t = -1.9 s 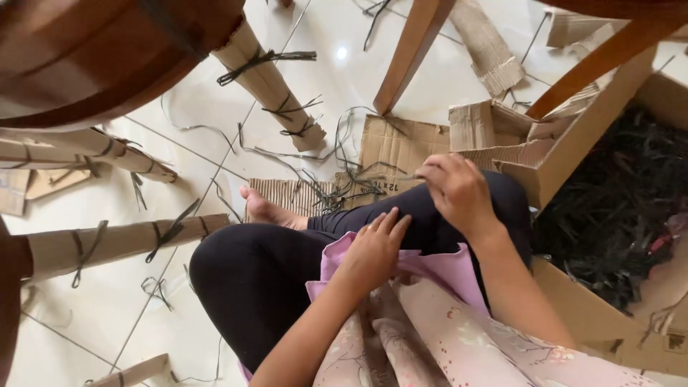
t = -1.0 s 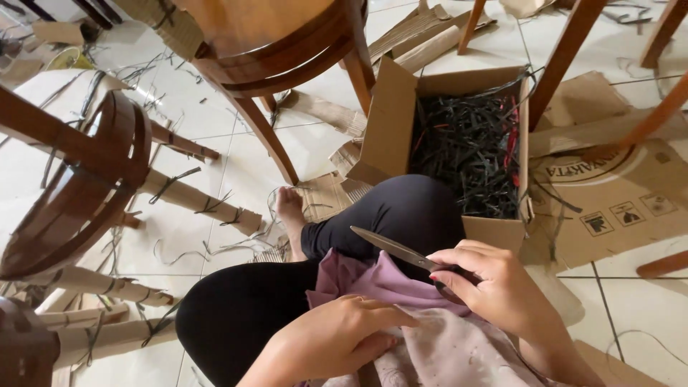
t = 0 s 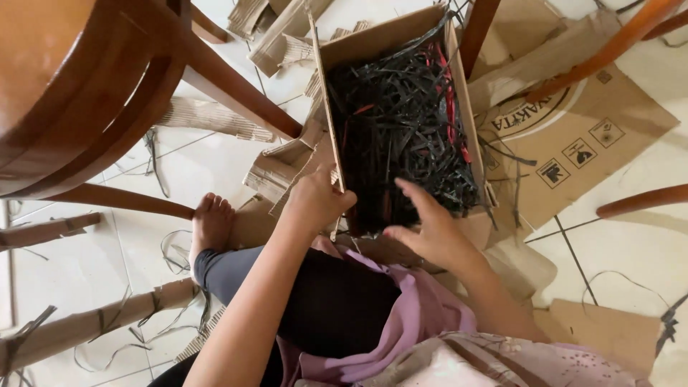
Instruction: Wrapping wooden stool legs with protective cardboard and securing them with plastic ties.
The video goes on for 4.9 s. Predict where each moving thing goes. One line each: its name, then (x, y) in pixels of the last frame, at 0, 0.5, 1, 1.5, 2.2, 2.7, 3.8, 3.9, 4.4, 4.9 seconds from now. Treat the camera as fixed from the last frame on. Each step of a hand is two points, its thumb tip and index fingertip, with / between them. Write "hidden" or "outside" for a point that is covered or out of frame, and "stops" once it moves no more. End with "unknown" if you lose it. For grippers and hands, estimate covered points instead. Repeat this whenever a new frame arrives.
open cardboard box of black plastic ties: (400, 129) (439, 138) (480, 153) (496, 182) (515, 174) (509, 162) (466, 170) stops
corrugated cardboard strip: (274, 174) (274, 174) (274, 174) (274, 174) (274, 174) (274, 174) (274, 174) (274, 174) (274, 174) (272, 212)
black plastic tie: hidden hidden hidden hidden hidden hidden (303, 246) (215, 271) (288, 272) (302, 246)
left hand: (347, 197)/(332, 168) (406, 202)/(389, 198) (480, 267)/(455, 214) (487, 294)/(479, 240) (477, 304)/(493, 281) (475, 299)/(480, 291) (306, 301)/(316, 271) (276, 276)/(282, 249) (261, 220)/(256, 194) (262, 209)/(262, 206)
right hand: (388, 234)/(397, 179) (489, 219)/(473, 223) (490, 273)/(493, 235) (581, 296)/(579, 277) (548, 341)/(531, 330) (483, 201)/(488, 154) (365, 240)/(344, 245) (265, 262)/(239, 261) (304, 255)/(297, 261) (314, 215)/(309, 214)

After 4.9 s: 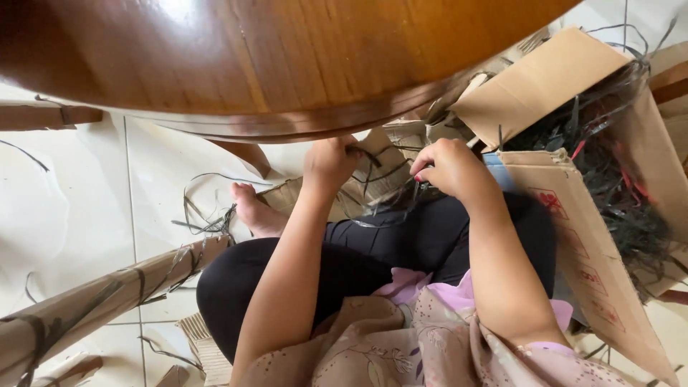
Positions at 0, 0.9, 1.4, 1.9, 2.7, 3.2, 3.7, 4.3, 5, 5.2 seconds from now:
corrugated cardboard strip: (371, 161) (381, 165) (351, 170) (265, 247) (218, 196) (185, 186) (157, 175) (164, 116) (235, 134) (298, 159)
black plastic tie: (392, 204) (360, 196) (360, 196) (360, 196) (360, 196) (360, 196) (360, 196) (360, 196) hidden hidden
left hand: (354, 155)/(355, 152) (357, 170)/(368, 160) (300, 335)/(294, 286) outside (230, 220)/(204, 208) (179, 194)/(160, 180) (150, 159)/(83, 131) (154, 98)/(189, 107) (226, 129)/(256, 131) (293, 154)/(308, 137)
right hand: (419, 180)/(413, 176) (378, 163)/(390, 151) (378, 164)/(376, 154) (300, 225)/(295, 215) (236, 219)/(235, 173) (201, 204)/(197, 123) (184, 166)/(184, 149) (167, 154)/(165, 101) (265, 174)/(256, 132) (318, 176)/(326, 147)

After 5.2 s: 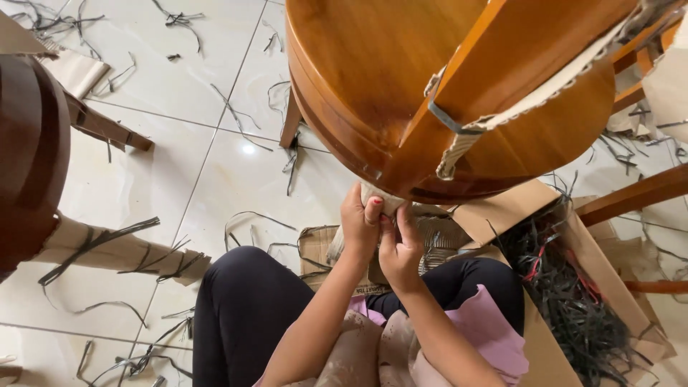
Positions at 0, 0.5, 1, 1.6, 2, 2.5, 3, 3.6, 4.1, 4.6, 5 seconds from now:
corrugated cardboard strip: (376, 204) (375, 224) (378, 220) (378, 220) (378, 220) (378, 220) (378, 220) (378, 220) (366, 232) (363, 225) (361, 216)
black plastic tie: hidden hidden hidden (305, 263) (333, 260) (394, 251) (409, 234) (410, 238) (378, 216) (350, 197) (355, 186)
left hand: (388, 197)/(380, 194) (383, 213)/(361, 180) (362, 253)/(345, 205) (292, 223)/(296, 209) (326, 236)/(326, 250) (371, 248)/(375, 256) (367, 243)/(372, 248) (395, 253)/(395, 248) (340, 200)/(333, 173) (337, 191)/(340, 197) (338, 193)/(344, 200)
right hand: (381, 220)/(400, 200) (405, 227)/(418, 204) (338, 303)/(336, 298) (303, 262)/(307, 265) (339, 269)/(344, 273) (415, 263)/(408, 258) (440, 234)/(439, 235) (425, 221)/(419, 242) (419, 192)/(412, 194) (422, 208)/(420, 205) (370, 219)/(415, 213)

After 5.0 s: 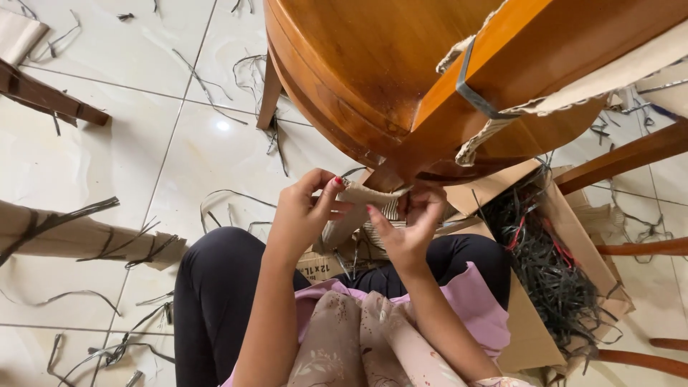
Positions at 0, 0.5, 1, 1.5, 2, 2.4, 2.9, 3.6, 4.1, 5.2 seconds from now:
corrugated cardboard strip: (360, 204) (350, 204) (373, 191) (383, 189) stops
black plastic tie: (353, 172) (341, 180) (365, 212) (397, 219) (396, 222) (421, 194) (417, 198) (397, 196) stops
left hand: (335, 180)/(341, 187) (319, 192)/(325, 200) (359, 228)/(371, 237) (382, 233)/(390, 234) (405, 204)/(410, 207) (392, 201)/(410, 205) (389, 201)/(409, 205) (388, 202)/(393, 208) (396, 204)/(401, 212) (362, 182)/(376, 196)
right hand: (368, 206)/(416, 199) (370, 177)/(417, 181) (380, 172)/(426, 162) (406, 215)/(413, 218) (370, 253)/(363, 256) (428, 209)/(438, 192) (422, 197)/(421, 198) (411, 196)/(405, 190) (409, 200)/(417, 196) (419, 209)/(415, 215)

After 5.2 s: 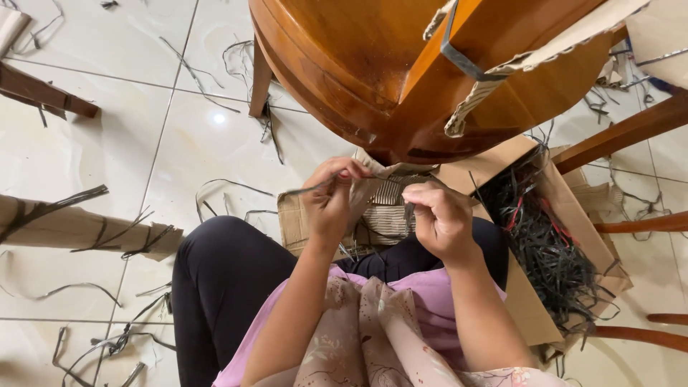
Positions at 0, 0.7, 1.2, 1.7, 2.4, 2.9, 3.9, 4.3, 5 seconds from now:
black plastic tie: (387, 180) (373, 176) (363, 179) (370, 181) (391, 180) (383, 185) (380, 183) (377, 179) (366, 175)
left hand: (347, 167)/(362, 181) (369, 199)/(360, 172) (357, 181)/(360, 175) (375, 174)/(375, 178) (372, 169)/(378, 169) (378, 171)/(366, 170) (380, 181)/(378, 181) (374, 176)/(369, 181) (370, 175)/(368, 178)
right hand: (406, 192)/(402, 199) (400, 164)/(395, 168) (396, 165)/(393, 171) (398, 165)/(392, 171) (419, 195)/(405, 192) (387, 176)/(378, 176) (368, 201)/(388, 178) (391, 187)/(388, 181) (381, 191)/(381, 183)

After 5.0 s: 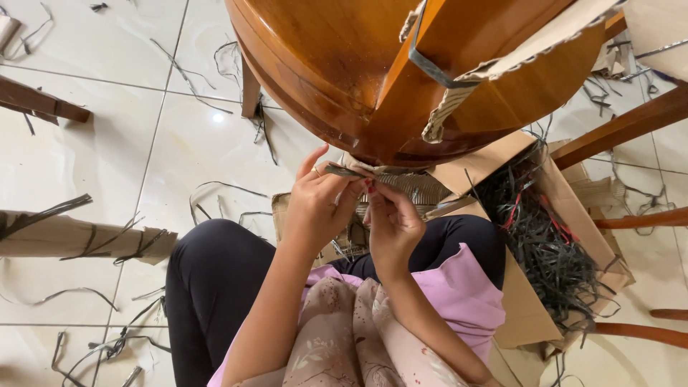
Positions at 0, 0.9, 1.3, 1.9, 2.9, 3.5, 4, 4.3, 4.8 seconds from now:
black plastic tie: (360, 176) (380, 174) (375, 181) (368, 188) (368, 183) (357, 188) stops
black plastic tie: hidden hidden hidden hidden hidden (338, 248) (369, 216) (393, 194) (412, 217)
left hand: (361, 178)/(360, 181) (367, 216)/(375, 172) (371, 194)/(353, 163) (363, 189)/(351, 181) (341, 193)/(306, 177) (329, 246)/(326, 241) (310, 225)/(307, 220) (305, 215)/(310, 206) (309, 210)/(320, 197)
right hand: (373, 192)/(373, 184) (376, 180)/(372, 182) (384, 179)/(373, 188) (372, 197)/(372, 189) (388, 178)/(390, 178) (349, 242)/(359, 246) (378, 218)/(370, 213) (397, 199)/(387, 194) (419, 202)/(416, 202)

